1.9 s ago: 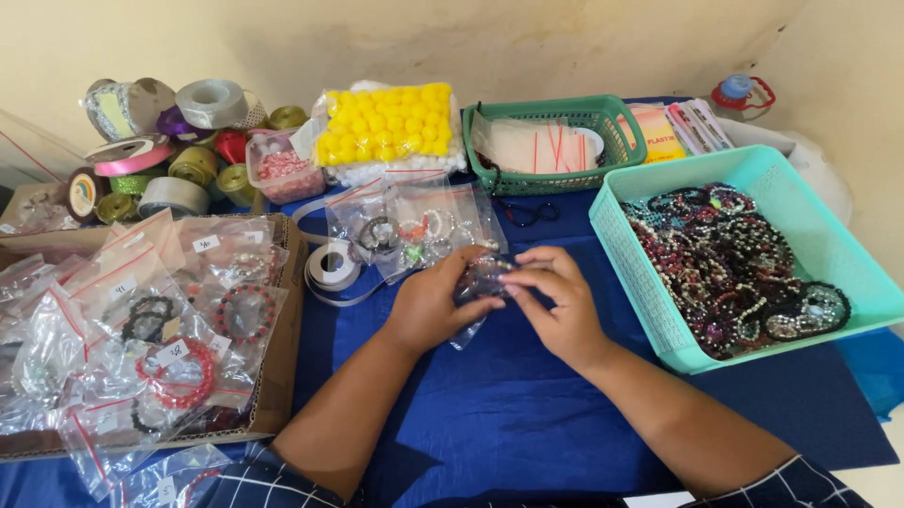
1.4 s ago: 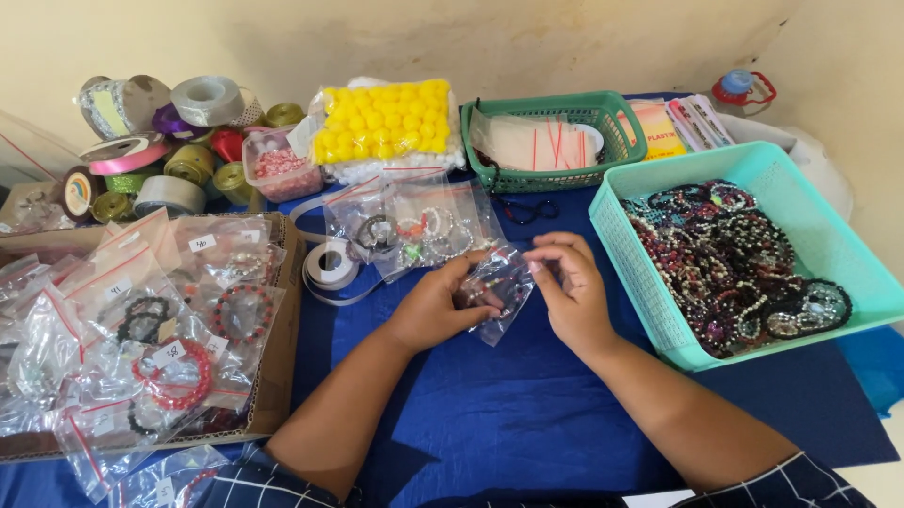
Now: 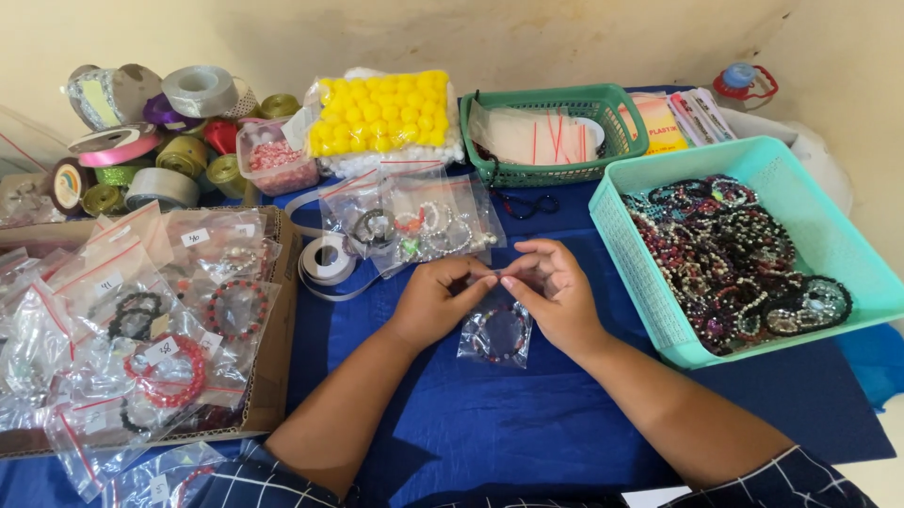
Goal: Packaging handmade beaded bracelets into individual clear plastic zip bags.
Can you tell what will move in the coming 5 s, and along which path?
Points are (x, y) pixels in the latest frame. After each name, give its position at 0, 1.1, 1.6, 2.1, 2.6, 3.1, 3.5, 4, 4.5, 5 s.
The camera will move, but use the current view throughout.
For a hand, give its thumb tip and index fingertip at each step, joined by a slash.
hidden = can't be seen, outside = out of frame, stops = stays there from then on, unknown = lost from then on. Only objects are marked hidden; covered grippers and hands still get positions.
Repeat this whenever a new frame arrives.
zip bag with dark beaded bracelet: (496, 325) (495, 314) (503, 305) (492, 318) (488, 325) (483, 324) (481, 322) (479, 322) (486, 310) (486, 310)
left hand: (490, 283)/(492, 281) (485, 278)/(480, 273) (482, 274)/(481, 271) (498, 295)/(498, 280) (497, 291)/(497, 284) (494, 286)/(493, 280) (493, 287)/(490, 280) (491, 283)/(489, 278) (482, 274)/(481, 267) (477, 265)/(484, 263)
right hand: (508, 282)/(517, 247) (520, 276)/(539, 246) (528, 271)/(544, 241) (525, 281)/(532, 257) (512, 288)/(523, 251) (509, 287)/(519, 265) (517, 279)/(530, 260) (512, 286)/(526, 256) (521, 275)/(532, 248) (523, 273)/(535, 249)

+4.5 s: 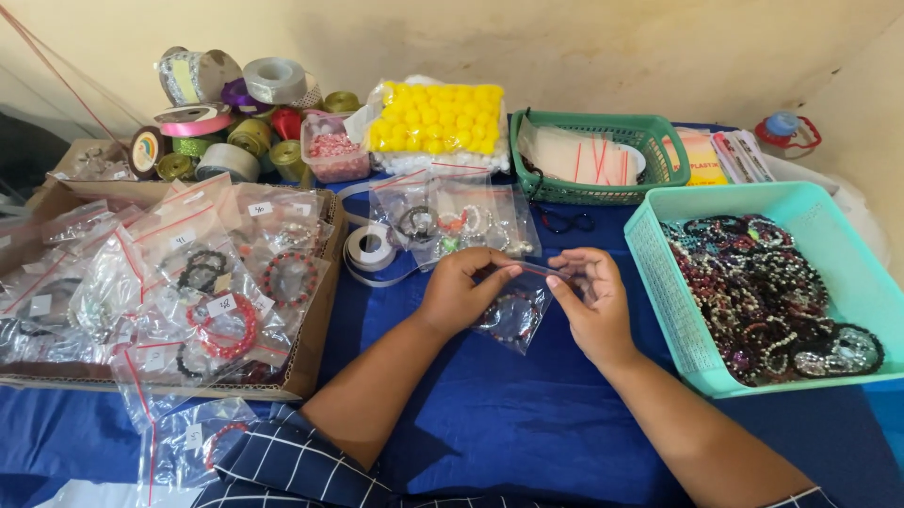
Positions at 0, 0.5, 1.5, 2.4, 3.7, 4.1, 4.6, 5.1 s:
zip bag with dark beaded bracelet: (516, 308) (515, 309) (477, 270) (545, 274) (545, 274) (545, 274) (551, 273) (569, 271)
white label roll with trailing strip: (370, 246) (370, 246) (370, 246) (373, 246) (382, 255) (389, 256) (385, 267) (390, 269)
zip bag with white and orange bracelet: (460, 213) (460, 213) (460, 213) (460, 213) (460, 213) (460, 213) (460, 213) (462, 244)
zip bag with black beaded bracelet: (412, 217) (412, 217) (412, 217) (412, 217) (412, 217) (412, 217) (412, 217) (421, 242)
left hand: (515, 273)/(514, 268) (512, 264)/(518, 264) (442, 222)/(451, 206) (426, 272)/(420, 274) (485, 313)/(488, 306) (484, 304)/(485, 297) (492, 320)/(490, 314) (491, 325)/(493, 318)
right hand: (551, 279)/(566, 255) (553, 279)/(568, 256) (536, 292)/(548, 267) (513, 328)/(513, 308) (521, 317)/(527, 311) (548, 297)/(561, 301) (546, 284)/(559, 265) (471, 231)/(462, 201)

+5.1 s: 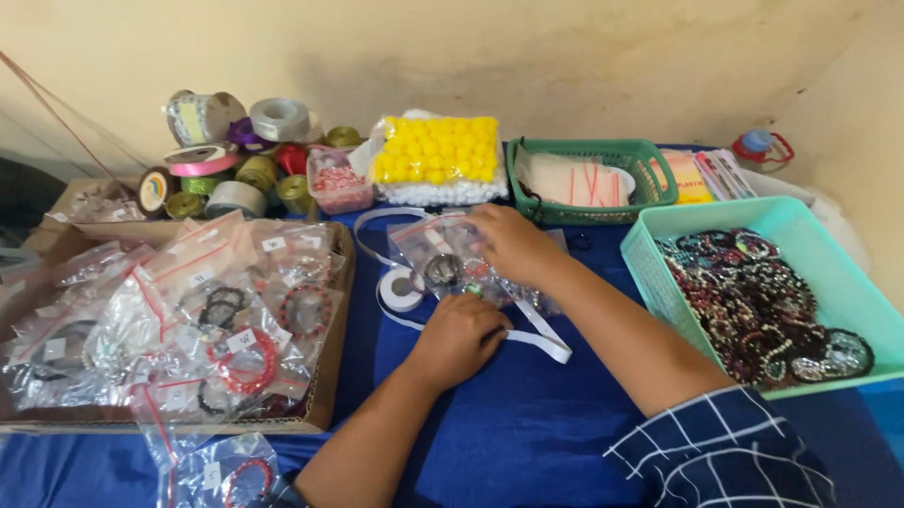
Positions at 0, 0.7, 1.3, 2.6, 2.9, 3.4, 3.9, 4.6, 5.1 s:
zip bag with dark beaded bracelet: (575, 283) (595, 281) stops
black marker with white cap: hidden hidden (499, 186) (590, 338) (592, 337) (617, 318) (594, 310) (605, 311) (527, 380)
zip bag with white and orange bracelet: (476, 261) (501, 256) stops
left hand: (501, 337)/(503, 331) (506, 334)/(507, 320) (497, 322)/(494, 313) (515, 334)/(520, 330) (515, 333)/(523, 327) (514, 333)/(509, 323) (515, 335)/(510, 325) (516, 333)/(512, 319) (507, 320)/(506, 317)
right hand: (475, 248)/(465, 220) (476, 220)/(474, 220) (482, 195)/(494, 187) (532, 334)/(531, 317) (532, 332)/(534, 316) (547, 328)/(541, 307) (539, 326)/(542, 321) (545, 320)/(550, 317) (540, 345)/(536, 334)

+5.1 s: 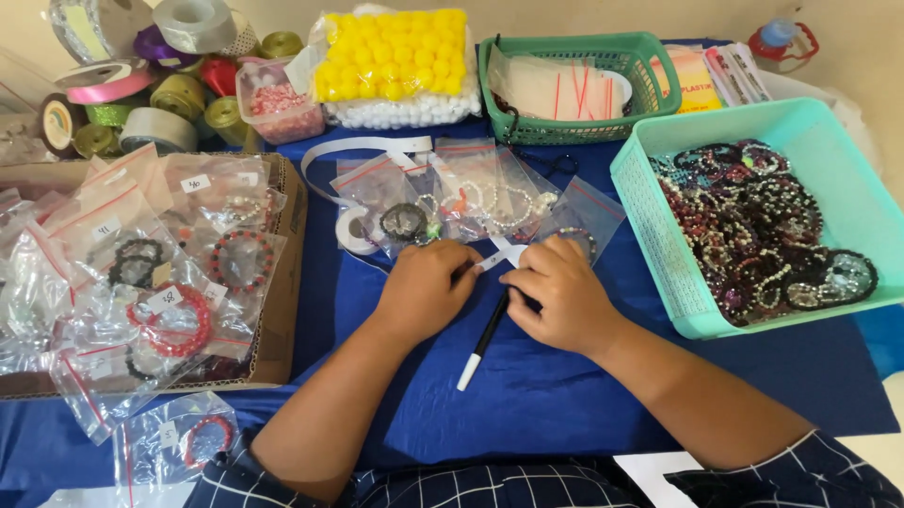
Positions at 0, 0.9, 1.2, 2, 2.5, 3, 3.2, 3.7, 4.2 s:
white label roll with trailing strip: (359, 231) (354, 239) (454, 275) (472, 273) (457, 268) (354, 238) stops
zip bag with white and orange bracelet: (463, 190) (463, 190) (463, 190) (472, 199) (490, 215) (481, 280) (490, 286) (495, 293) (495, 293)
left hand: (477, 269)/(475, 265) (471, 274)/(485, 258) (466, 185)/(454, 160) (454, 157)/(448, 143) (502, 179)/(496, 174) (480, 244)/(481, 226) (485, 252)/(483, 223) (500, 267)/(496, 230) (501, 267)/(496, 227)
right hand: (512, 296)/(508, 285) (520, 270)/(531, 267) (538, 280)/(548, 281) (527, 283)/(538, 280) (533, 262)/(536, 250) (538, 250)/(540, 241) (526, 258)/(529, 250) (516, 261)/(529, 246) (517, 263)/(532, 229)

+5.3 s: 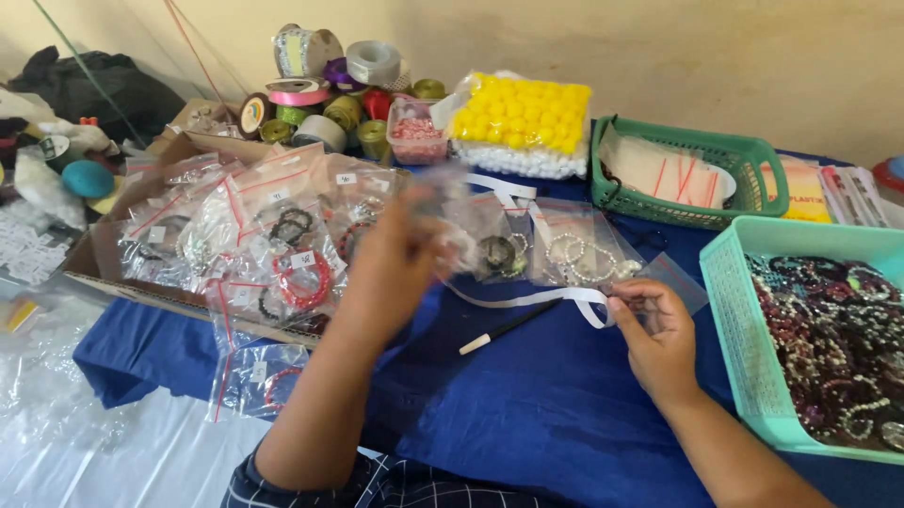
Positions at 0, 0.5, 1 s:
left hand: (438, 243)/(429, 197) (305, 228)/(240, 142) (435, 237)/(417, 167)
right hand: (613, 304)/(620, 291) (606, 302)/(611, 291) (571, 326)/(573, 314)

